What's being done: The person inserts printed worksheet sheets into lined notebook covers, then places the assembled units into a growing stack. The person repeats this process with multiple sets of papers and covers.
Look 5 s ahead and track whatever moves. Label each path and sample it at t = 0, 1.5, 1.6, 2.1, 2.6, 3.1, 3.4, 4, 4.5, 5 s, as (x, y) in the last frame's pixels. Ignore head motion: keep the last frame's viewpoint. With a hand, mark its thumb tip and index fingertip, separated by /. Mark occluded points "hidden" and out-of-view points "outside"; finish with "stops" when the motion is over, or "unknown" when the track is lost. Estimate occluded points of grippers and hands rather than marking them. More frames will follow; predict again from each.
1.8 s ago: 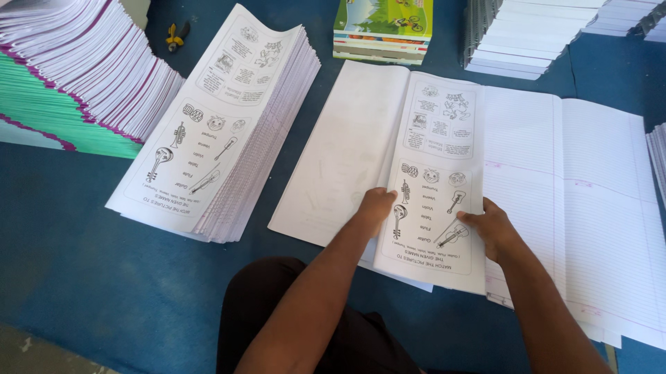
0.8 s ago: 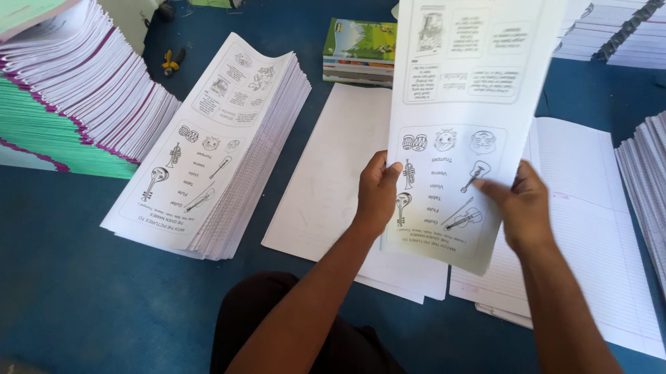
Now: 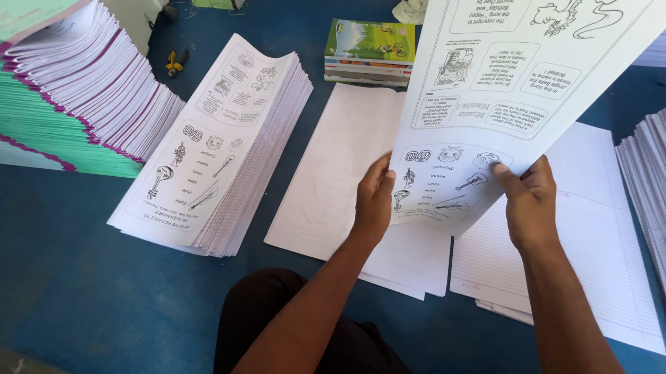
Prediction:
folded booklet with printed worksheet cover: (494, 99) (460, 93) (442, 88) (291, 76) (208, 117) (207, 139) (210, 139) (210, 140) (210, 139) (217, 139)
left hand: (391, 173)/(396, 155) (379, 147)/(380, 150) (356, 131)/(356, 136) (217, 93)/(218, 98) (143, 129)/(141, 131) (151, 148)/(147, 147) (157, 145)/(152, 143) (159, 147)/(149, 144) (156, 149)/(151, 148) (263, 139)/(257, 122)
right hand: (499, 168)/(505, 151) (462, 172)/(471, 163) (439, 162)/(447, 151) (296, 132)/(301, 119) (210, 160)/(222, 139) (210, 171)/(227, 150) (210, 169)/(235, 147) (215, 174)/(236, 152) (215, 169)/(240, 152) (310, 179)/(322, 164)

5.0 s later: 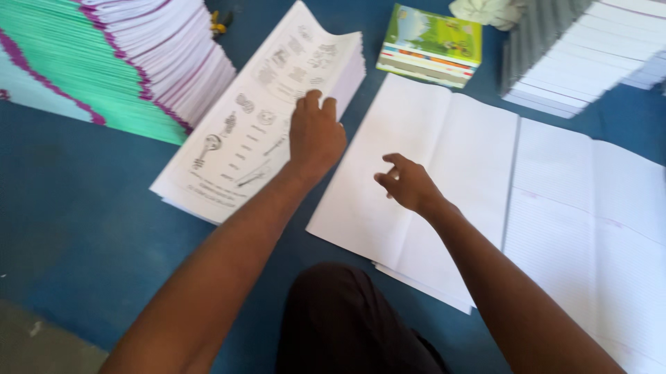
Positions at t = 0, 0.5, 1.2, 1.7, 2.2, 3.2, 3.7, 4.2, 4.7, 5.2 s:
large lined sheet with pink margins: (593, 229) (593, 229) (579, 238) (571, 233) (569, 233) (557, 232) stops
left hand: (334, 124)/(330, 104) (440, 203)/(431, 184) (484, 262)/(470, 241) (480, 259)/(469, 246) (495, 266)/(488, 264) (512, 269)/(501, 278) (514, 271)/(503, 278) (516, 272)/(504, 278) (518, 272)/(506, 277) (514, 262)/(501, 267)
right hand: (377, 175)/(387, 160) (498, 242)/(501, 227) (525, 322)/(531, 293) (536, 301)/(534, 298) (538, 299)/(552, 305) outside outside outside outside outside

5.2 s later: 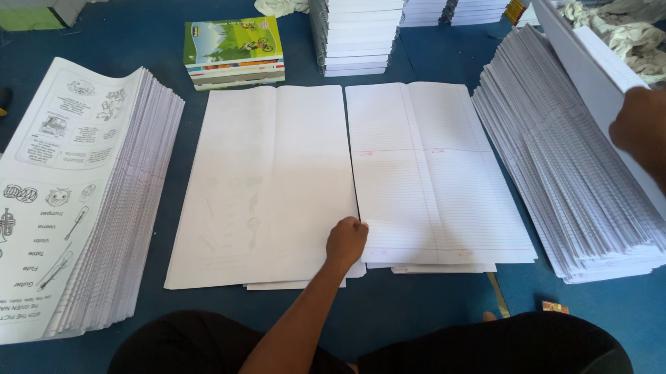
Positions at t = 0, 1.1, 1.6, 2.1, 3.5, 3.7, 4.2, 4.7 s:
large lined sheet with pink margins: (425, 168) (402, 172) (400, 171) (400, 174) (447, 169) stops
folded bundle of lined pages: (616, 104) (464, 164) (462, 161) (465, 167) (516, 207) hidden hidden hidden
left hand: (366, 224)/(361, 233) (340, 223)/(338, 232) (340, 224)/(339, 233) (341, 224)/(340, 232) (473, 220)/(466, 233) (468, 219)/(468, 229) (400, 227)/(391, 219) (417, 228)/(414, 229)
right hand: (601, 112)/(627, 101) (481, 178)/(487, 168) (479, 174)/(483, 166) (481, 179)/(487, 168) (486, 170)/(482, 180) (473, 191)/(477, 195) (474, 196)/(477, 198) (472, 191)/(488, 198)

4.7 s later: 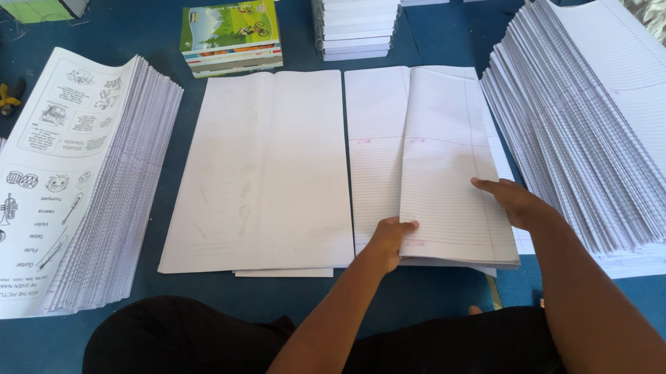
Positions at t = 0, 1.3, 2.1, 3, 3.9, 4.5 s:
large lined sheet with pink margins: (453, 163) (413, 152) (315, 165) (316, 171) stops
left hand: (417, 222)/(415, 223) (287, 205)/(284, 208) (197, 232)/(180, 233) (192, 229)/(172, 227) (183, 226)/(171, 223) (185, 224)/(170, 219)
right hand: (476, 182)/(495, 190) (437, 173)/(445, 167) (339, 193)/(344, 187) (339, 201)/(344, 195) stops

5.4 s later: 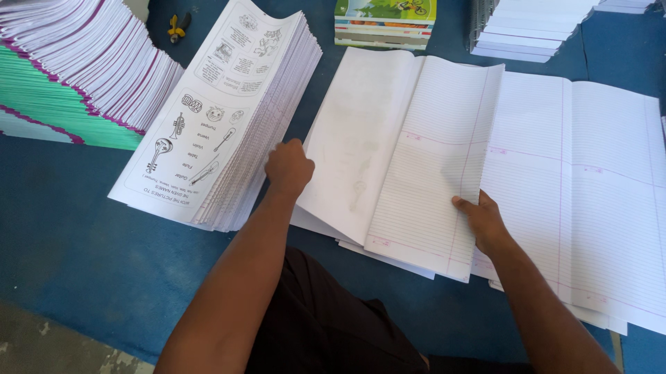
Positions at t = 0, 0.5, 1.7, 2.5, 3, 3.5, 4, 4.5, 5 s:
large sheet with worksheet printed on one side: (389, 153) (388, 150) (411, 133) (431, 159) (429, 161) (434, 156) (438, 154) (437, 160) (444, 106)
large lined sheet with pink margins: (438, 161) (440, 155) (452, 168) hidden hidden hidden hidden hidden hidden
left hand: (303, 164)/(296, 157) (321, 165)/(321, 159) (414, 176)/(414, 173) (446, 190)/(441, 201) (380, 184)/(373, 181) (402, 182)/(400, 186) (403, 183)/(404, 187) (402, 192)/(400, 190) (398, 133)/(403, 131)
right hand: (456, 199)/(461, 194) (461, 186)/(468, 181) (454, 189)/(458, 183) (483, 169)/(463, 175) (455, 194)/(454, 191) (458, 187)/(458, 185) (473, 178)/(463, 186) (463, 198)/(466, 184) (474, 175)/(471, 155)

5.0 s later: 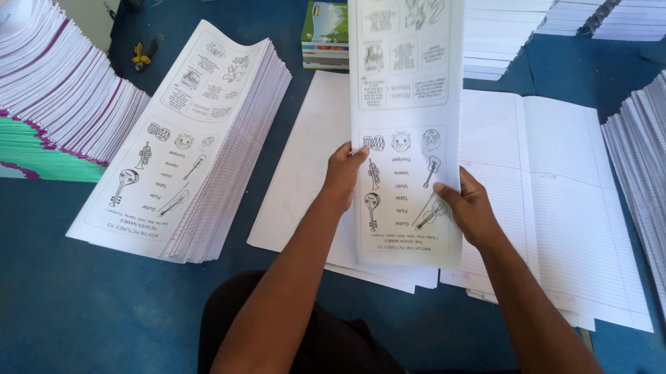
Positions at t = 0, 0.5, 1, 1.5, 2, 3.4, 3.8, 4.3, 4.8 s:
large sheet with worksheet printed on one side: (406, 125) (439, 106) (467, 88) (468, 88) (469, 85) (179, 105) (159, 127) (168, 134) (171, 136)
left hand: (366, 150)/(371, 149) (389, 145)/(394, 140) (389, 145)/(395, 144) (383, 157)/(389, 157) (385, 159)/(389, 159) (128, 117)/(135, 118) (116, 142)/(121, 142) (134, 145)/(123, 141) (136, 153)/(122, 141)
right hand: (437, 187)/(434, 168) (463, 162)/(465, 140) (476, 146)/(478, 126) (460, 164)/(466, 146) (463, 174)/(464, 158) (201, 161)/(208, 153) (180, 174)/(193, 173) (182, 177)/(206, 163) (178, 179)/(215, 147)

